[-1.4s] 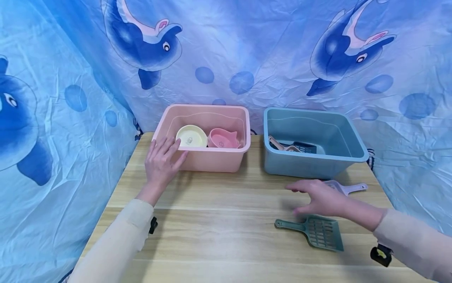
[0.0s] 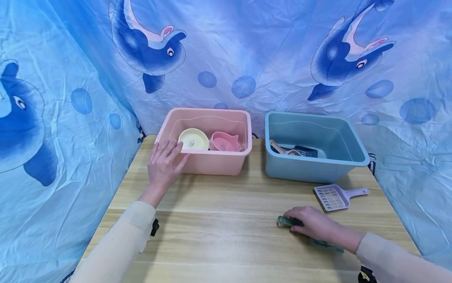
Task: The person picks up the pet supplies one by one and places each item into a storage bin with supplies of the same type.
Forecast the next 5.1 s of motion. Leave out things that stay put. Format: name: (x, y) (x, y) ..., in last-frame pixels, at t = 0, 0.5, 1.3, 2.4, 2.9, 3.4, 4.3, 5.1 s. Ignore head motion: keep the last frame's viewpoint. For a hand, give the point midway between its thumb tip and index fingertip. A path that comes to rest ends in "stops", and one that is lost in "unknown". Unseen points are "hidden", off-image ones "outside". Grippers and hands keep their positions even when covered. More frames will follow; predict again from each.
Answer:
green litter scoop: (317, 238) (311, 208) (301, 120) (300, 149) stops
right hand: (284, 226) (286, 191) (302, 93) (301, 122) (305, 122) (323, 128) (372, 152) (364, 180)

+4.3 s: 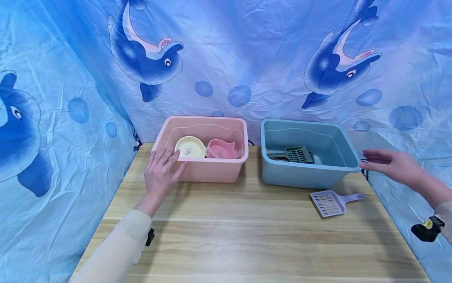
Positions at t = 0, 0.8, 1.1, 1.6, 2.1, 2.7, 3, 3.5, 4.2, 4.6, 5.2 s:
purple litter scoop: (333, 202) (333, 202) (333, 202) (333, 202) (335, 204) (332, 205) (331, 206) (320, 209) (307, 151) (303, 119) (292, 123)
right hand: (364, 158) (358, 184) (353, 192) (350, 199) (346, 205) (343, 210) (342, 212) (328, 213) (309, 161) (301, 131) (293, 134)

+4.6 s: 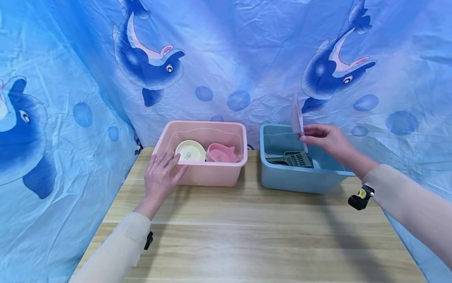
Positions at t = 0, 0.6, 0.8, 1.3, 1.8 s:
purple litter scoop: (299, 121) (290, 126) (289, 128) (285, 140) hidden
right hand: (299, 134) (291, 138) (291, 140) (292, 144) (299, 142)

